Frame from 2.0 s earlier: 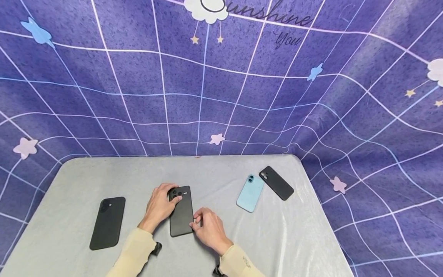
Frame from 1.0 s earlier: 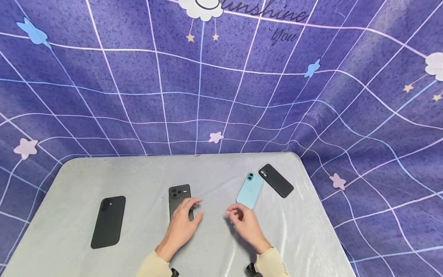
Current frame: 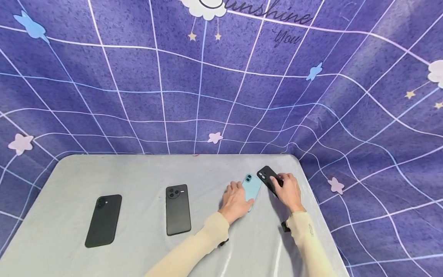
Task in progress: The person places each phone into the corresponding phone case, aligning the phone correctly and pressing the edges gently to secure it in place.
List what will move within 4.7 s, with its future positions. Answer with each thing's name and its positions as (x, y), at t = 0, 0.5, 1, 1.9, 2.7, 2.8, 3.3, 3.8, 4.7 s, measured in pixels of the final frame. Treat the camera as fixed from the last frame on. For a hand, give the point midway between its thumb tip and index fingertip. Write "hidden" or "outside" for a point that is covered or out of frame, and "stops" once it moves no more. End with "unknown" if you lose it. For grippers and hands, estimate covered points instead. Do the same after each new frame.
light blue phone: (249, 192) (248, 192) (249, 191) (249, 194) (246, 203) (245, 205) (239, 211) (237, 211) (236, 207)
black phone case: (273, 182) (273, 182) (273, 181) (273, 184) (269, 192) (269, 194) (267, 200) (264, 206) (258, 205)
left hand: (243, 192) (240, 195) (240, 196) (239, 193) (237, 199) (236, 202) (231, 208) stops
right hand: (269, 177) (270, 180) (271, 181) (273, 181) (270, 191) (270, 192) (268, 199) (266, 206) (260, 203)

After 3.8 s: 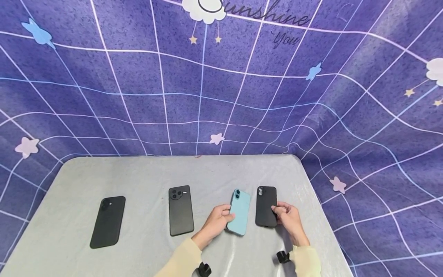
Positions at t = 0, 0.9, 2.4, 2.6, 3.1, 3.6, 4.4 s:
light blue phone: (239, 212) (239, 207) (238, 204) (238, 203) (240, 203) stops
black phone case: (267, 206) (260, 204) (246, 202) stops
right hand: (268, 206) (262, 203) (247, 201) stops

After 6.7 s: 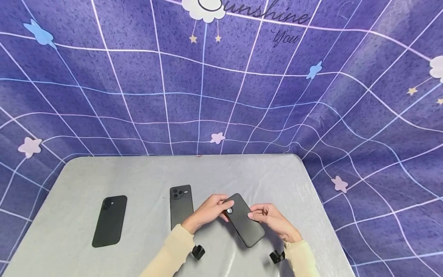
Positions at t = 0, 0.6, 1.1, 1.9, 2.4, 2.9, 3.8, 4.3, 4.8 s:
light blue phone: (244, 220) (245, 214) (240, 205) (245, 203) (243, 207) stops
black phone case: (244, 220) (245, 214) (240, 205) (245, 203) (243, 207) stops
left hand: (229, 206) (229, 202) (222, 197) (227, 201) (224, 202) (223, 198) stops
right hand: (243, 215) (244, 208) (247, 203) (253, 197) (252, 200) stops

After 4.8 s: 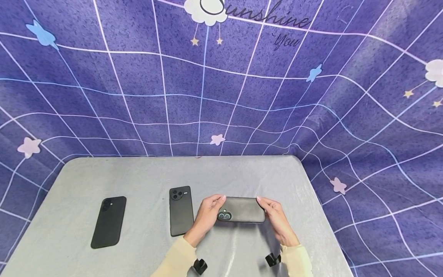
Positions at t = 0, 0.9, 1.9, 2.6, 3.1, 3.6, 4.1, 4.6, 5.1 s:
light blue phone: (241, 210) (243, 207) (245, 202) (242, 198) stops
black phone case: (241, 210) (243, 207) (245, 202) (242, 197) stops

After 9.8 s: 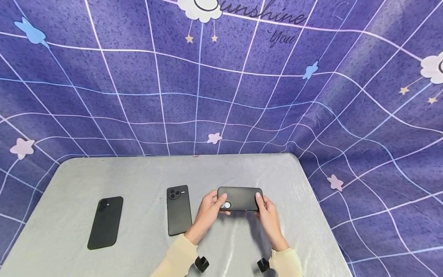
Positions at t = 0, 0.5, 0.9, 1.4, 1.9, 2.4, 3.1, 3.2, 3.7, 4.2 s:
right hand: (251, 198) (253, 200) (251, 198) (248, 198) (244, 200) (246, 200) (246, 204) stops

